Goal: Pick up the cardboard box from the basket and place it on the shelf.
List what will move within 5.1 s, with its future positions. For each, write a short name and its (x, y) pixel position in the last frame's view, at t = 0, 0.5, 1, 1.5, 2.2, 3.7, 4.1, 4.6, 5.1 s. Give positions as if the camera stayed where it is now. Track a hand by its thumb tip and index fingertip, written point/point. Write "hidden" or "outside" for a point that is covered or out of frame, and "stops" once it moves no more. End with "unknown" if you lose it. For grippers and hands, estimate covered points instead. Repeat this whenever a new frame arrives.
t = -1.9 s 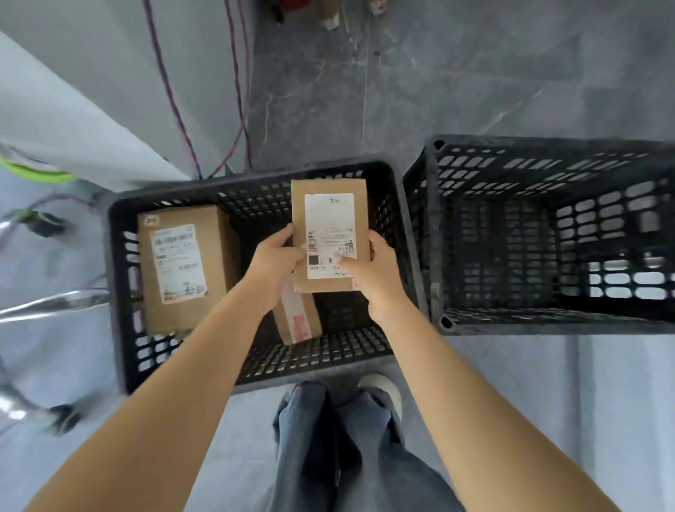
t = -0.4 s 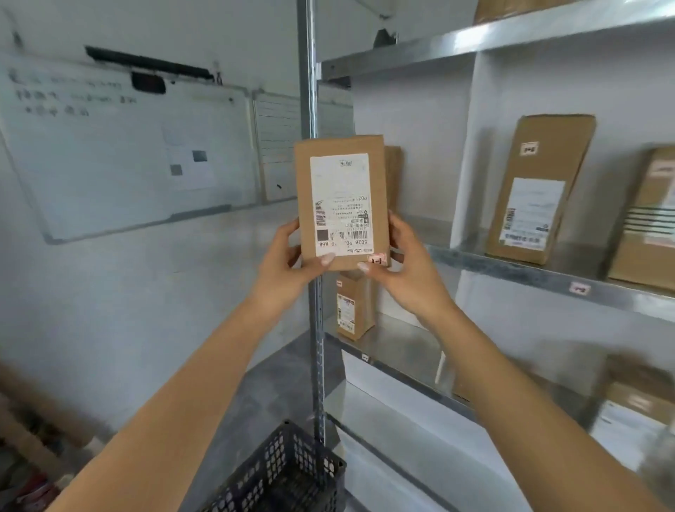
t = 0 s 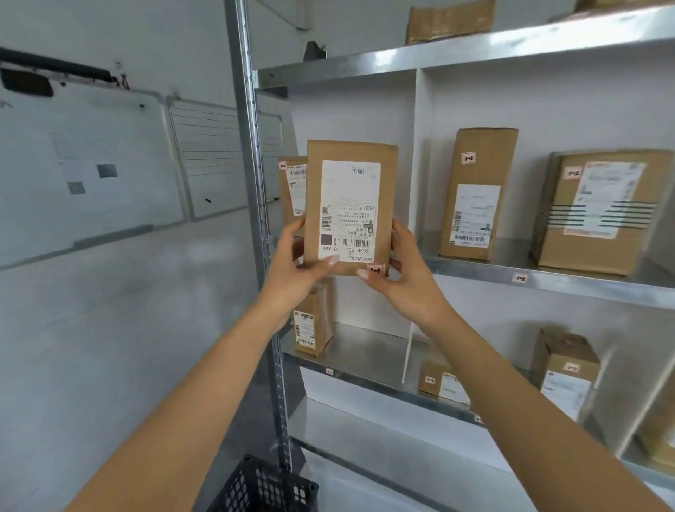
cardboard box with white label, tagged 1-1: (350, 208) (363, 202) (365, 212) (372, 207) stops
left hand: (336, 260)/(311, 220) (356, 237)/(338, 207) (352, 245)/(342, 221) (359, 240)/(343, 214) (235, 341)/(182, 315) outside outside outside outside
right hand: (356, 269)/(383, 217) (371, 242)/(394, 202) (371, 246)/(389, 207) (373, 242)/(397, 206) (268, 318)/(286, 272) outside outside outside outside

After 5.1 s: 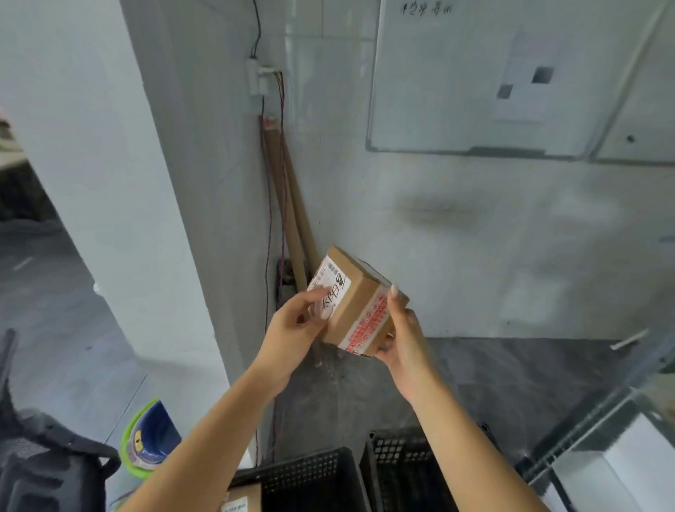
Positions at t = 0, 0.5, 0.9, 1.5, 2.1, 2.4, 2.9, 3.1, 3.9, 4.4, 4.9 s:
small cardboard box with red-printed tape, tagged 2-4: (356, 302) (400, 252) outside hidden hidden hidden hidden hidden hidden hidden hidden
left hand: (326, 314)/(334, 294) (404, 303)/(380, 244) (650, 307)/(587, 189) unknown
right hand: (392, 290)/(374, 296) (458, 273)/(432, 269) outside unknown

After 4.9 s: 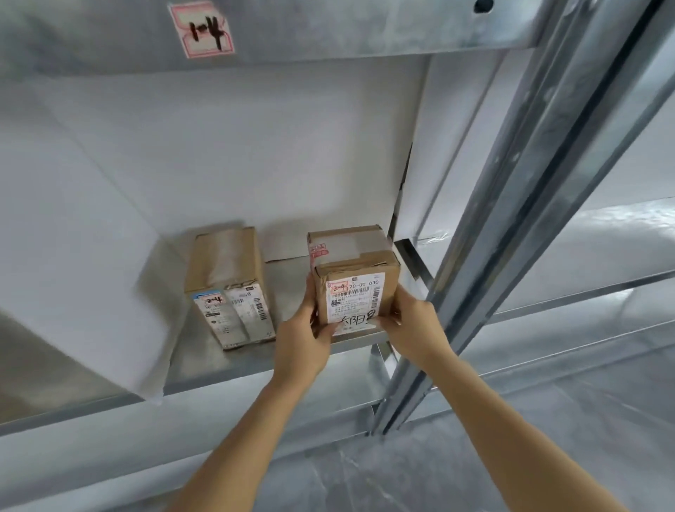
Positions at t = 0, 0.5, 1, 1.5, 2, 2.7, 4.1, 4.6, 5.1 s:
left hand: (335, 325)/(313, 279) (346, 346)/(284, 275) outside unknown
right hand: (376, 317)/(378, 293) (376, 322)/(412, 257) (151, 368)/(226, 221) unknown

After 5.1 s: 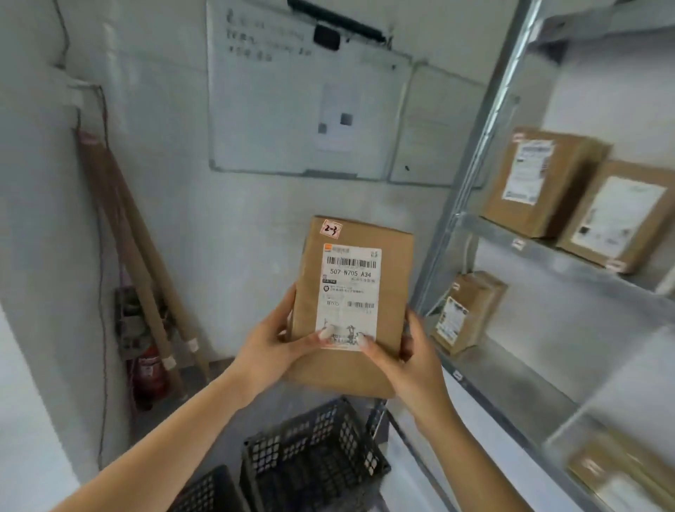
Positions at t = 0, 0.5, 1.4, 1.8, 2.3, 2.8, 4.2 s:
wide cardboard box, tagged 2-3: (349, 306) outside hidden hidden hidden hidden hidden
left hand: (336, 335)/(306, 279) outside/(629, 290) unknown
right hand: (356, 343)/(386, 300) outside unknown

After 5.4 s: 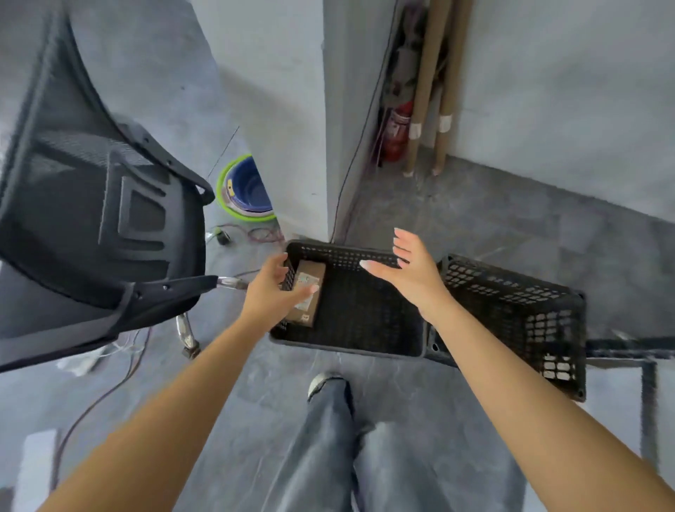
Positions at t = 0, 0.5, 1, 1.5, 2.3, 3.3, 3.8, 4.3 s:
long cardboard box, tagged 2-1: (306, 292) (310, 284) (317, 287) (360, 261) outside hidden hidden hidden
left hand: (316, 287)/(289, 257) (310, 289)/(299, 276) (305, 287)/(304, 276) (343, 261)/(340, 249) outside unknown
right hand: (360, 264)/(389, 229) (314, 291)/(332, 279) (315, 285)/(324, 278) (359, 268)/(376, 261) outside unknown

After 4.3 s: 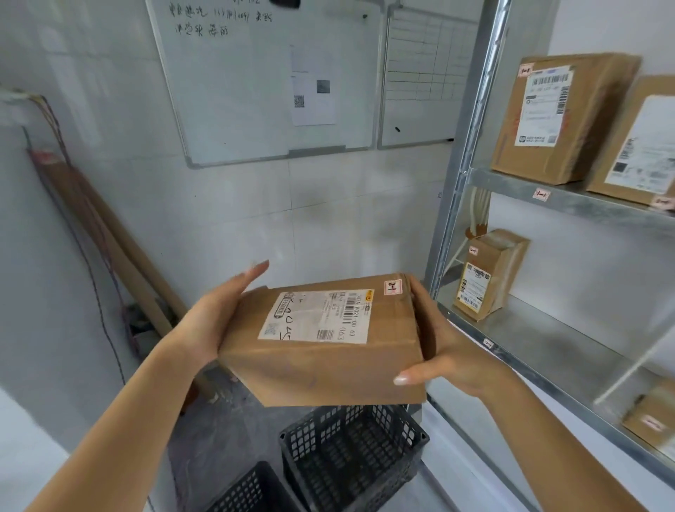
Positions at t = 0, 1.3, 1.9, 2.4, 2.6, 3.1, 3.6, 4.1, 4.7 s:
long cardboard box, tagged 2-1: (325, 338) outside hidden hidden outside (561, 313) (571, 315) (575, 309) (565, 314)
left hand: (265, 265)/(278, 263) outside unknown

